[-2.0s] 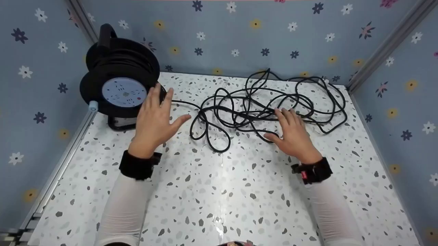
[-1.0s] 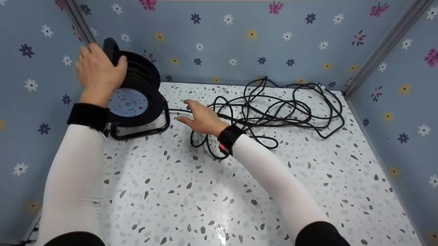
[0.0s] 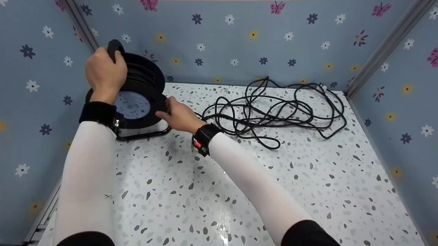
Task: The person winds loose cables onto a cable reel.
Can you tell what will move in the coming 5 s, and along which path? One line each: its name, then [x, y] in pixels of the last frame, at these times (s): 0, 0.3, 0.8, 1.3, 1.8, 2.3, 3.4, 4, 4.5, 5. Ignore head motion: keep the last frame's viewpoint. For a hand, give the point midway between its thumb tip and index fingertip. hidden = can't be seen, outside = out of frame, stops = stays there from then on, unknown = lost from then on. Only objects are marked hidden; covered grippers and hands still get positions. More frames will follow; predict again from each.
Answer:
black cable reel: [131, 93] [135, 96] [148, 104] [174, 108] [189, 110] [202, 113] [215, 115] stops
long black cable: [275, 115] [275, 115] [275, 115] [275, 115] [275, 115] [275, 115] [305, 122] [312, 122] [322, 120] [322, 121]
left hand: [110, 49] [115, 50] [132, 58] [160, 62] [179, 66] [195, 68] [211, 70] stops
right hand: [158, 107] [160, 110] [173, 117] [197, 123] [212, 126] [224, 129] [241, 140] [263, 140] [287, 141] [258, 127]

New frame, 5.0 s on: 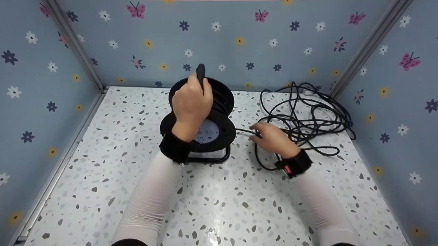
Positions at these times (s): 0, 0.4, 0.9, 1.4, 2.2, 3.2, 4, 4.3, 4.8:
left hand: [196, 74] [197, 75] [196, 75] [196, 75] [149, 97] [164, 131] [189, 118] [202, 122] [208, 124]
right hand: [246, 130] [235, 126] [251, 133] [257, 140] [257, 138] [253, 141] [234, 139] [234, 138] [238, 146]

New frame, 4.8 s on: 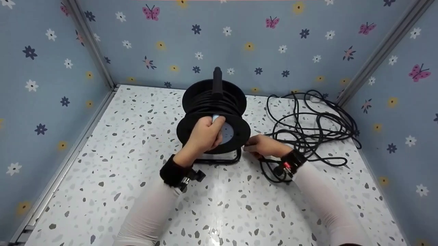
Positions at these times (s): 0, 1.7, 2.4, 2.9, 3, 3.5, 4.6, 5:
long black cable: [310, 131] [310, 131] [312, 129] [313, 126] stops
left hand: [216, 125] [230, 152] [202, 153] [196, 153] stops
right hand: [243, 149] [262, 136] [260, 142] [258, 129] [259, 128] [273, 139] [281, 119] [287, 132]

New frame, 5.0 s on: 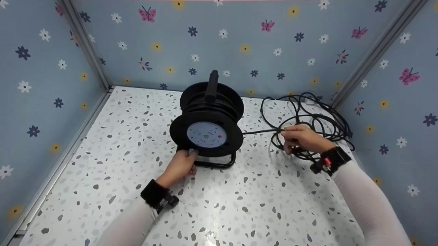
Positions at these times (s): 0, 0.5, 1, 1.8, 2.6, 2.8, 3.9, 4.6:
long black cable: [308, 126] [308, 130] [321, 119] [310, 131] [309, 127] [308, 130] [302, 133] [302, 134]
left hand: [191, 155] [192, 154] [193, 158] [191, 154] [182, 148] [176, 138] [204, 124] [207, 125]
right hand: [283, 134] [284, 151] [289, 120] [291, 141] [277, 130] [264, 136] [238, 141] [270, 107]

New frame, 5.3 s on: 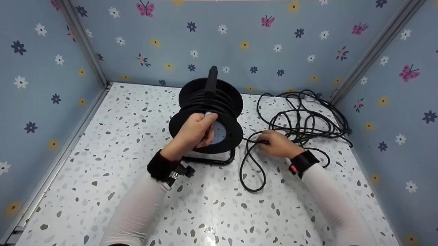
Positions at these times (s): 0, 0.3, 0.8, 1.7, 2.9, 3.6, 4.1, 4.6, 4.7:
left hand: [208, 122] [208, 123] [210, 124] [213, 125] [228, 135] [235, 142] [234, 147] [230, 152] [228, 153]
right hand: [252, 142] [253, 142] [257, 144] [272, 143] [279, 114] [270, 118] [269, 118] [270, 124] [269, 126]

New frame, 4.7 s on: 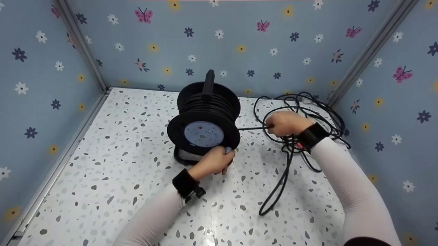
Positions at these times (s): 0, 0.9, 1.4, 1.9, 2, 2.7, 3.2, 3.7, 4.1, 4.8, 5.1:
left hand: [226, 155] [216, 158] [212, 158] [212, 158] [211, 158] [202, 158] [189, 154] [187, 153] [174, 142] [190, 121] [210, 124]
right hand: [266, 128] [266, 101] [263, 112] [286, 111] [286, 115] [311, 106] [307, 109] [307, 109] [290, 124] [251, 133] [238, 134]

